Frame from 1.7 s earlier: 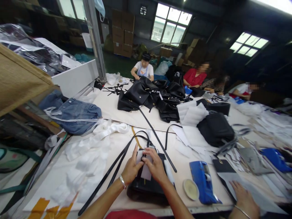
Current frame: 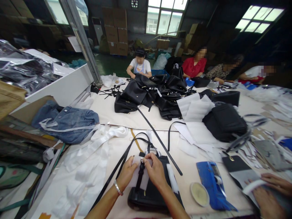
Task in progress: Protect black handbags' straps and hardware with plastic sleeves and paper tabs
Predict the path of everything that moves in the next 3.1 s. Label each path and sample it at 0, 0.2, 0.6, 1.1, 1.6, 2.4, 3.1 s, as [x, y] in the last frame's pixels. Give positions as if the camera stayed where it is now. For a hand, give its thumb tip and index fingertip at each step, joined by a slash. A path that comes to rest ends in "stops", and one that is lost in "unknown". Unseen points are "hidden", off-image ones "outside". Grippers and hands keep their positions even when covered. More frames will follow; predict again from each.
black handbag with gold zipper and long straps: [151, 186] [152, 185] [153, 185] [152, 185] [153, 186] [159, 184] [158, 184]
white protective paper wrap: [139, 175] [140, 174] [140, 173] [140, 173] [143, 174] [145, 170] [146, 167]
right hand: [147, 160]/[145, 160] [146, 161]/[143, 158] [145, 161]/[145, 160] [145, 161]/[145, 160] [146, 159]/[146, 158] [149, 160]/[148, 162] [152, 162]/[150, 165]

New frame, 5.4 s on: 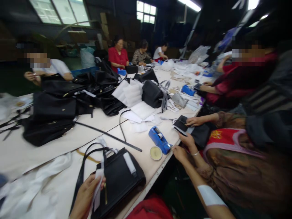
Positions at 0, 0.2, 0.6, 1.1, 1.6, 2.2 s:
black handbag with gold zipper and long straps: [116, 181] [116, 181] [107, 192] [105, 187] [107, 183] [107, 185]
white protective paper wrap: [98, 186] [96, 187] [91, 193] [88, 192] [90, 189] [90, 190]
piece of clear tape: [171, 147] [173, 151] [95, 178] [92, 176] [93, 174] hidden
left hand: [105, 177]/[105, 175] [99, 176]/[100, 177] [96, 178]/[98, 179] [89, 178]/[93, 178] [89, 176]/[95, 166] [84, 190]/[95, 185]
right hand: [177, 151]/[176, 153] [173, 150]/[173, 150] [98, 175]/[97, 180] [98, 172]/[97, 166] [98, 168]/[100, 161] [97, 171]/[97, 165]

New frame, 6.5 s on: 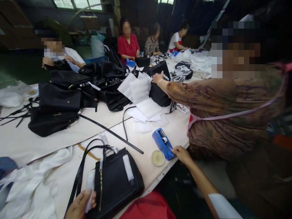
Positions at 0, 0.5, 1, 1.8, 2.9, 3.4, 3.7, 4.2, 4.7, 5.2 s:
black handbag with gold zipper and long straps: [115, 182] [114, 188] [105, 192] [102, 196] [99, 193] [93, 199] [93, 199] [102, 195] [118, 176] [117, 170]
white protective paper wrap: [90, 189] [91, 188] [95, 183] [102, 184] [98, 192] [100, 185] [103, 180] [113, 177] stops
piece of clear tape: [171, 148] [178, 157] [155, 159] [83, 195] [74, 207] hidden hidden hidden hidden hidden
left hand: [95, 191]/[95, 193] [93, 196]/[94, 195] [82, 196]/[86, 200] [81, 198]/[84, 197] [74, 193]/[84, 193] [75, 197]/[83, 199] [74, 199]/[78, 204] [62, 218]/[60, 210] [70, 201]/[69, 205] [64, 199]/[65, 201]
right hand: [173, 149]/[175, 154] [179, 157]/[179, 162] [158, 163]/[156, 161] [88, 190]/[83, 182] [84, 190]/[76, 188] [83, 203]/[74, 192] unknown

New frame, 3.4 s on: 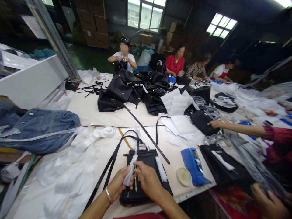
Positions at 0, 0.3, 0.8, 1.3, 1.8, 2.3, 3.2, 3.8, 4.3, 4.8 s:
black handbag with gold zipper and long straps: [146, 178] [144, 178] [144, 179] [154, 171] [161, 167] [162, 167] [159, 170] [154, 164] [150, 157] [146, 154]
white protective paper wrap: [130, 171] [131, 169] [142, 163] stops
left hand: [132, 168]/[134, 174] [129, 169]/[129, 175] [103, 180]/[102, 173] [118, 170]/[114, 173] [125, 165]/[122, 167] [126, 175]/[126, 173] [119, 183]/[114, 184] [118, 168]/[115, 160] [101, 167]/[102, 166] [58, 165]/[58, 167]

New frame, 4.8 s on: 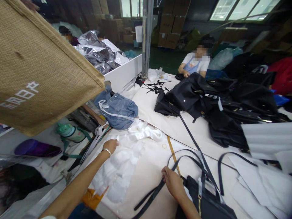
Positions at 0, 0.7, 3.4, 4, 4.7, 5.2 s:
black handbag with gold zipper and long straps: [206, 201] outside outside outside outside outside
clear plastic strap sleeve: [119, 141] [123, 157] [138, 196] [141, 182] [142, 189] [140, 184]
left hand: [120, 144]/[119, 144] [123, 149]/[121, 159] [144, 191]/[143, 188] [142, 183]/[138, 174] [140, 188]/[139, 193] [138, 183]/[139, 184]
right hand: [165, 173]/[162, 175] [150, 171]/[149, 182] outside [156, 201]/[154, 204] [149, 192]/[148, 197] [146, 186]/[146, 192]

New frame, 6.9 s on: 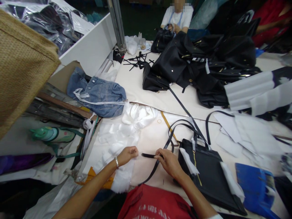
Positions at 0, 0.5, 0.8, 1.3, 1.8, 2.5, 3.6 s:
black handbag with gold zipper and long straps: [208, 175] [208, 174] [207, 173] [208, 173] [208, 170] [215, 174] [203, 150]
clear plastic strap sleeve: [138, 155] [140, 155] [142, 156] [145, 153] [149, 146] [167, 144] [138, 133]
black handbag with gold zipper and long straps: hidden hidden hidden hidden [191, 63] [191, 63] [175, 88]
left hand: [138, 155]/[137, 156] [142, 154]/[141, 155] [143, 156]/[143, 156] [147, 150]/[146, 152] [149, 145]/[148, 147] [168, 140]/[166, 142] [157, 137]/[158, 138]
right hand: [157, 156]/[158, 157] [155, 156]/[155, 156] [156, 156]/[156, 154] [157, 153]/[156, 149] [165, 148]/[165, 151] [177, 147]/[176, 147] [166, 108]/[165, 110]

